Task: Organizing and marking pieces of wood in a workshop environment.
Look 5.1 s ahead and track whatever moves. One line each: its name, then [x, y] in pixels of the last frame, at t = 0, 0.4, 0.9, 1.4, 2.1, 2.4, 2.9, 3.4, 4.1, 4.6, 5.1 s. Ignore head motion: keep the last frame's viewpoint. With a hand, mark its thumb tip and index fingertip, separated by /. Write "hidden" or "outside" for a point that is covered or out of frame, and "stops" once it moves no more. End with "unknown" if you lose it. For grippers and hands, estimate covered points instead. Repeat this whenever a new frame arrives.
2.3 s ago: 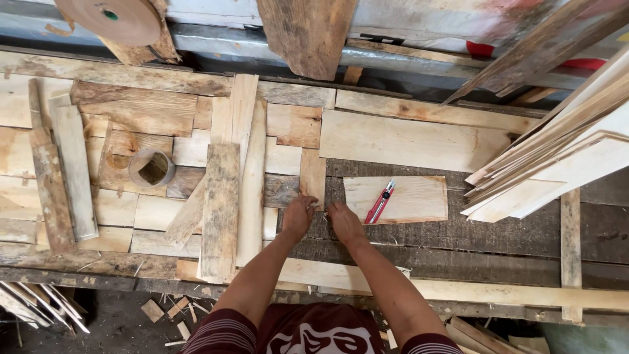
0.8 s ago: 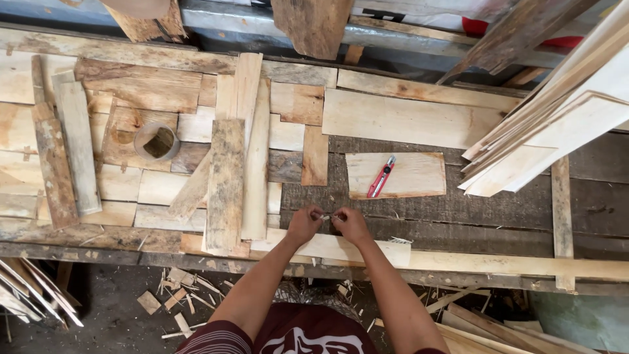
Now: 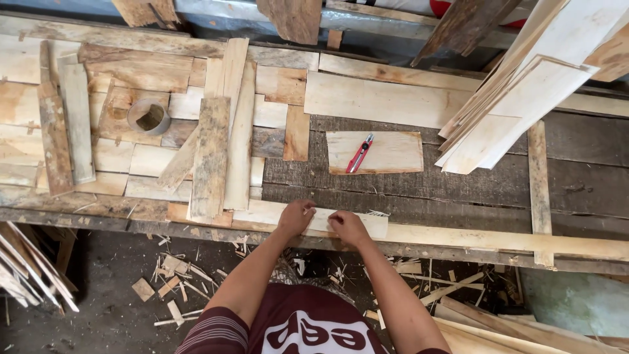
red utility knife: [360, 154] [357, 160] [362, 159] [359, 161] [334, 157] [335, 159] [334, 160] [317, 161] [304, 162] [301, 164] [299, 166]
short pale rectangular wood veneer piece: [375, 152] [375, 152] [375, 152] [375, 150] [357, 134] [355, 134] [353, 133] [346, 128] stops
left hand: [315, 210]/[313, 205] [302, 179]/[302, 174] [305, 163]/[304, 148] [304, 160]/[304, 146] [300, 162]/[303, 148] [299, 163]/[303, 149] [294, 158]/[297, 145] [279, 157]/[285, 142] stops
right hand: [331, 222]/[330, 220] [341, 177]/[346, 169] [353, 152]/[370, 148] [358, 155]/[364, 152] [335, 156]/[336, 150] [335, 155]/[335, 150] [333, 156]/[334, 152] [314, 156]/[314, 148] [301, 160]/[301, 153] stops

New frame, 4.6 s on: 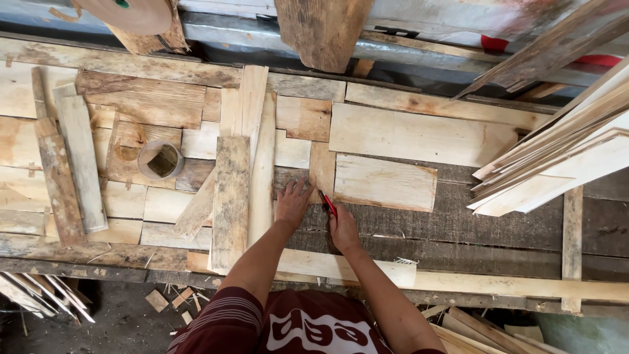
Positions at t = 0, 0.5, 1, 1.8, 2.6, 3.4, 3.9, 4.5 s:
red utility knife: [328, 205] [326, 207] [327, 206] [345, 187] [350, 184] [345, 175] [337, 178] [345, 176]
left hand: [309, 204]/[312, 185] [306, 204]/[312, 185] [305, 201]/[311, 183] [314, 198]/[312, 182] [310, 195]/[320, 170] [299, 181]/[314, 163] [304, 190]/[316, 174] [315, 198]/[319, 173]
right hand: [332, 216]/[331, 208] [331, 218]/[331, 206] [333, 217]/[333, 204] [346, 195]/[348, 182] [348, 193]/[353, 176] [345, 185]/[352, 165] [336, 190]/[344, 171] [344, 183]/[351, 165]

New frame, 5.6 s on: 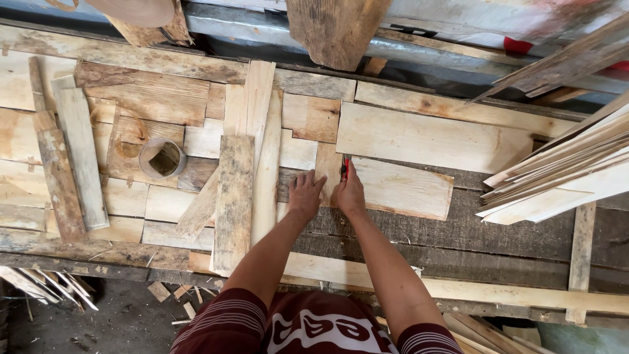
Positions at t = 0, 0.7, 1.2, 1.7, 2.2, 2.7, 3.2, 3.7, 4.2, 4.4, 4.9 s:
red utility knife: [345, 170] [342, 174] [339, 181] [338, 186] [337, 191] [336, 202] [337, 207] [337, 212] [338, 218] [340, 218] [343, 190]
right hand: [344, 179]/[352, 160] [338, 183]/[350, 164] [337, 194]/[348, 171] [336, 197]/[346, 177] [335, 203]/[345, 182] [334, 216]/[345, 192] [332, 227]/[345, 201] [332, 235]/[343, 210] [338, 234]/[344, 211] [339, 229]/[344, 210] [342, 200]/[348, 180]

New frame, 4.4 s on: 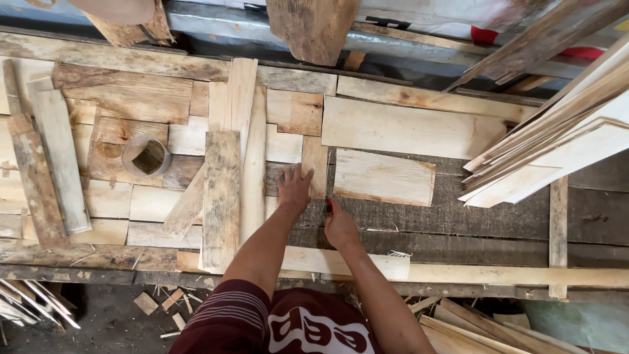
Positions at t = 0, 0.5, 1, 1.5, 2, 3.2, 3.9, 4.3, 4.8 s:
red utility knife: [329, 207] [331, 180] [327, 195] [324, 210] [328, 189] [428, 185] [420, 185] stops
left hand: [309, 199]/[311, 169] [307, 196]/[311, 169] [309, 199]/[311, 169] [309, 199]/[310, 168] [309, 201]/[310, 169] [334, 194]/[332, 174] [325, 187]/[331, 167] [337, 195]/[338, 169] [337, 194]/[333, 167]
right hand: [329, 218]/[333, 200] [330, 190]/[335, 171] [328, 207]/[332, 188] [324, 225]/[332, 202] [324, 197]/[332, 194] [418, 191]/[426, 190] [413, 190]/[426, 185] [412, 189]/[419, 188] [415, 186]/[423, 185]

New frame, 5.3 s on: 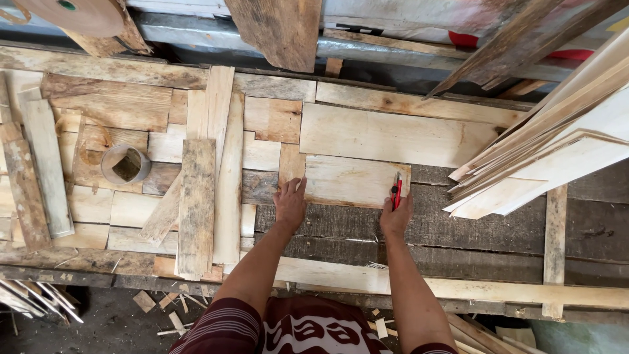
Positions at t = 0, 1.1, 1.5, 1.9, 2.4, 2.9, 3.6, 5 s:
red utility knife: [397, 193] [397, 196] [395, 197] [391, 196] [389, 197] [388, 197] [398, 194] [319, 157]
left hand: [304, 203]/[303, 177] [299, 197]/[303, 179] [302, 200]/[305, 177] [310, 201]/[307, 178] [315, 197]/[326, 178] [325, 207]/[333, 181] [336, 195]/[332, 171] [335, 196]/[330, 174]
right hand: [388, 198]/[395, 195] [388, 201]/[395, 198] [386, 202]/[394, 200] [384, 203]/[392, 201] [384, 205]/[392, 205] [383, 205]/[392, 204] [393, 198]/[398, 194] [325, 161]/[320, 153]

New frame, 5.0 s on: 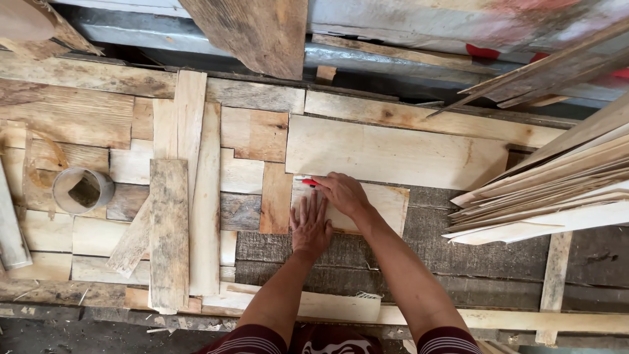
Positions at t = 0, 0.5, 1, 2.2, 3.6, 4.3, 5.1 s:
red utility knife: [311, 182] [309, 183] [307, 182] [307, 183] [327, 184] [340, 186] [351, 187]
right hand: [317, 187]/[312, 177] [316, 188]/[311, 177] [315, 188]/[312, 181] [319, 189]/[316, 181] [333, 181]/[343, 195] [345, 186]/[351, 189] [359, 193]/[356, 186]

